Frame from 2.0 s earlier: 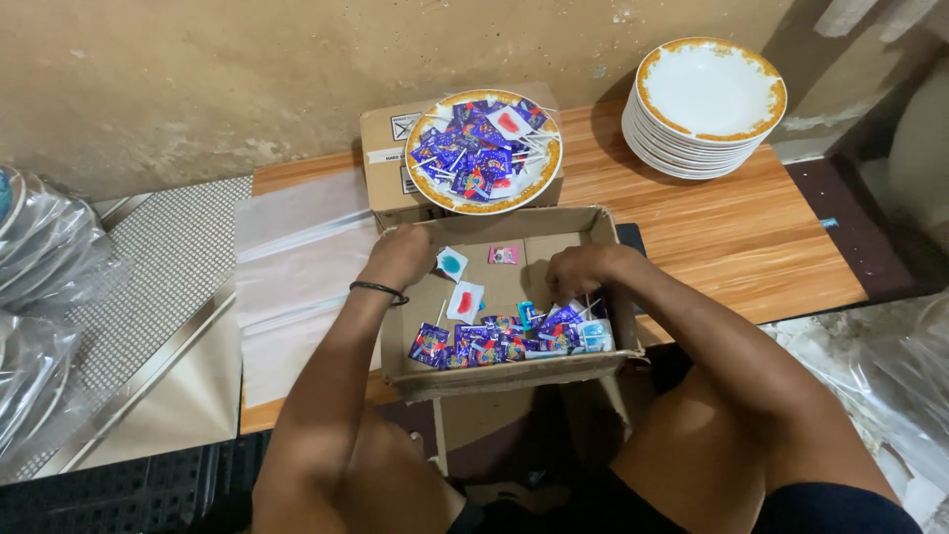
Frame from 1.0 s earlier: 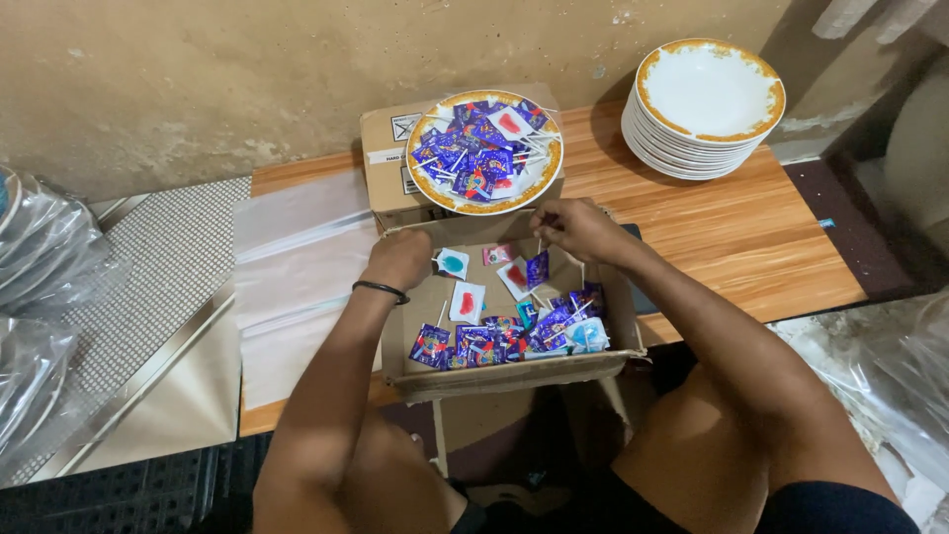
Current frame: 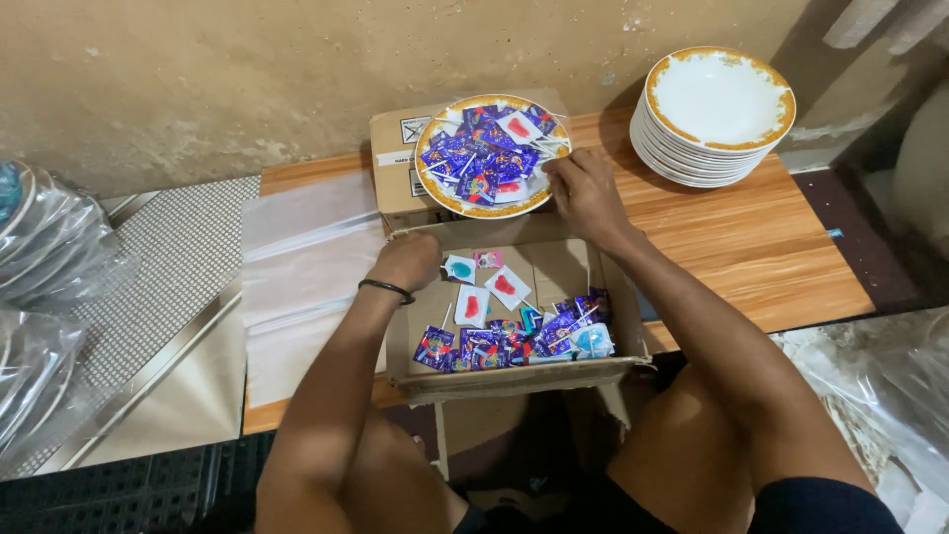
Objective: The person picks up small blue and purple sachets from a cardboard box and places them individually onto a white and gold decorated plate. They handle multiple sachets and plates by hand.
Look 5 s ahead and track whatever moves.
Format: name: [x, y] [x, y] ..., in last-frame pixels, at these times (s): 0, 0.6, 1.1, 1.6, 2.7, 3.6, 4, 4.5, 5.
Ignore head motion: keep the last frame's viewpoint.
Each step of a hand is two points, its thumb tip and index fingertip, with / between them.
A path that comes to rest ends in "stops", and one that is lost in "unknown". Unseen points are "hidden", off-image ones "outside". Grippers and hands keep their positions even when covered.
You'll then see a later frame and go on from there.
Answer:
blue lollipop sachet: [460, 268] [497, 240] [470, 172] stops
red lollipop sachet: [472, 306] [472, 306] [472, 306] [472, 306] [473, 305] [497, 312] stops
purple lollipop sachet: hidden hidden hidden [558, 327] [558, 327] [550, 328] [523, 250] [516, 267] [517, 269]
purple lollipop sachet: [434, 347] [434, 347] [434, 347] [434, 347] [434, 347] [431, 344] [433, 337] [432, 342] [462, 303]
left hand: [428, 261]/[428, 272] [463, 242]/[468, 236] [459, 215]/[451, 194] [479, 225]/[450, 184] [445, 323]/[444, 312] [450, 310]/[451, 302] [454, 306]/[455, 304] [451, 293]/[453, 299] [465, 268]/[467, 272]
right hand: [551, 175]/[547, 171] [543, 200]/[542, 181] [535, 204]/[537, 181] [536, 203]/[537, 172] [551, 317]/[546, 316] [554, 316]/[558, 318] [537, 257]/[535, 253] [520, 282]/[537, 254] [528, 294]/[529, 259]

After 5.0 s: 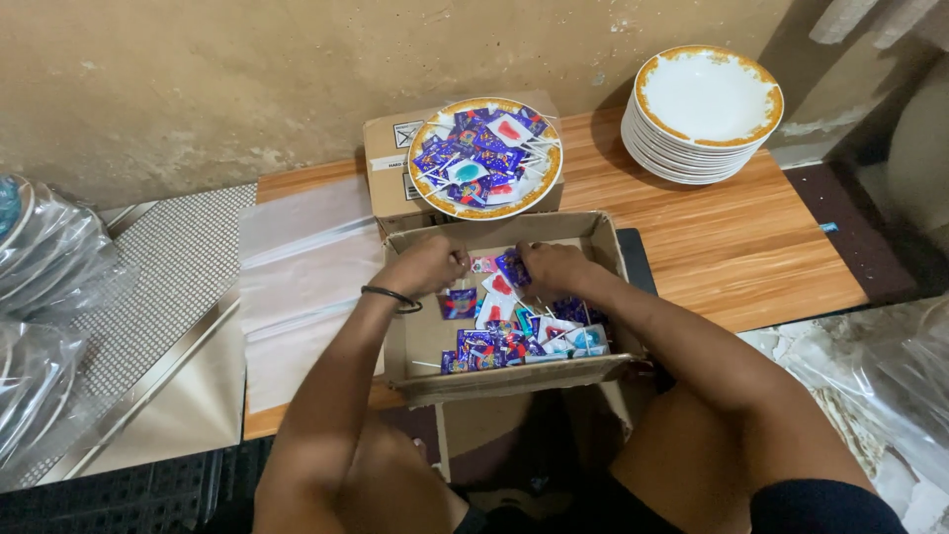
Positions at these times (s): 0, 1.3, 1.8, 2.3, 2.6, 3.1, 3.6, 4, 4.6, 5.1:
purple lollipop sachet: [513, 268] [514, 268] [513, 266] [503, 185] [499, 172] [495, 167] stops
purple lollipop sachet: [458, 303] [441, 168] stops
left hand: [461, 269]/[463, 273] [440, 201]/[434, 197] [459, 218]/[447, 191] [465, 234]/[454, 186] [460, 233]/[458, 193] [473, 225]/[433, 177] [474, 220]/[436, 173] [453, 215]/[420, 185] [477, 351]/[453, 341] [470, 343]/[458, 343]
right hand: [525, 294]/[525, 259] [526, 290]/[535, 273] [541, 280]/[545, 268] [529, 192]/[533, 187] [530, 182]/[533, 176] [520, 199]/[509, 181] [505, 208]/[500, 176] [514, 207]/[512, 184] [560, 298]/[576, 284] [555, 328]/[556, 320]

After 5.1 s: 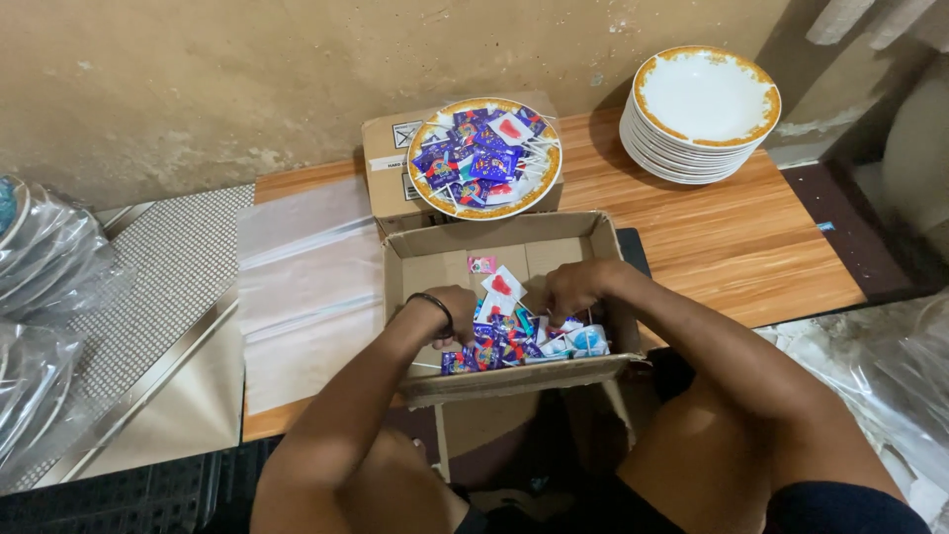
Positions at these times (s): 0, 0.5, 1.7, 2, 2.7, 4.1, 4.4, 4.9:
purple sachet with red lollipop: [556, 326] [540, 322] [549, 315] [537, 283] [504, 168] [511, 153] stops
purple sachet with blue lollipop: [483, 349] [475, 334] [461, 294] hidden hidden hidden hidden [473, 189]
left hand: [469, 344]/[457, 344] [490, 335]/[473, 301] [457, 308]/[460, 267] [456, 278]/[464, 273] [451, 264]/[445, 273] [451, 254]/[455, 245] [437, 252]/[441, 243] [443, 204]/[443, 196]
right hand: [554, 329]/[555, 321] [537, 306]/[540, 302] [543, 320]/[547, 309] [536, 285]/[541, 279] [537, 193]/[526, 175] [530, 188]/[523, 169] [529, 198]/[526, 171] [527, 210]/[524, 177]

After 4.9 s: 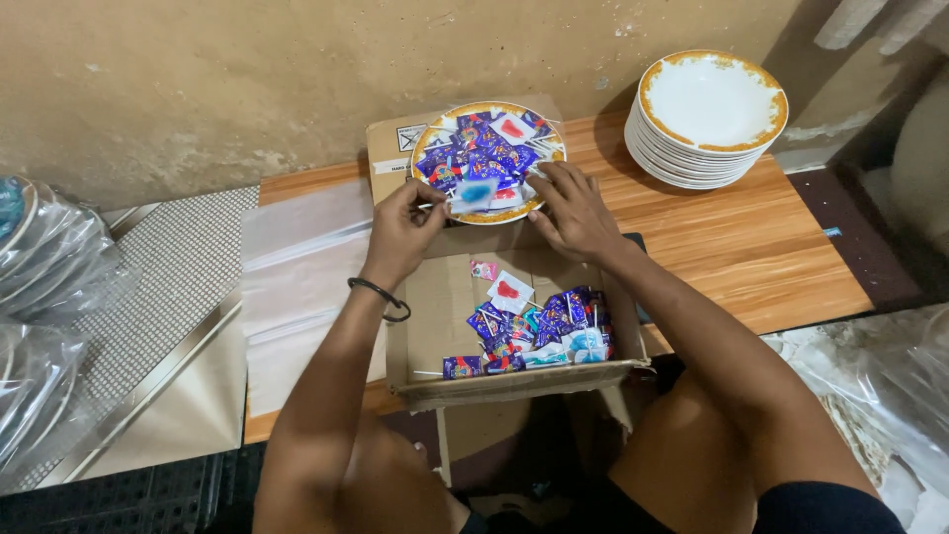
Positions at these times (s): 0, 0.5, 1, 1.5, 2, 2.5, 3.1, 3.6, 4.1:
left hand: [444, 208]/[445, 200] [445, 206]/[441, 202] [450, 213]/[451, 202] [461, 229]/[463, 196] [422, 198]/[392, 157] [400, 182]/[387, 150] [395, 183]/[390, 154] [401, 189]/[386, 161] [415, 192]/[397, 162]
right hand: [529, 214]/[527, 181] [527, 213]/[527, 179] [520, 222]/[521, 186] [522, 218]/[523, 186] [563, 164]/[572, 144] [551, 172]/[545, 168] [536, 181]/[541, 184] [528, 183]/[532, 191] [528, 180]/[539, 183]

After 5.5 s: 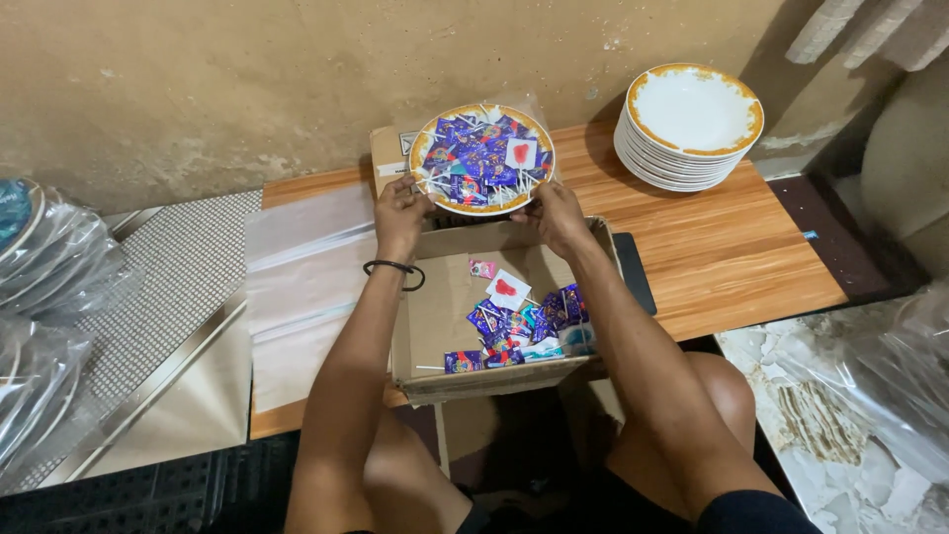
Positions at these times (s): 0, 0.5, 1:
left hand: [435, 197]/[415, 180] [428, 202]/[413, 189] [422, 200]/[424, 202]
right hand: [530, 187]/[529, 187] [524, 179]/[535, 183] [466, 220]/[475, 195]

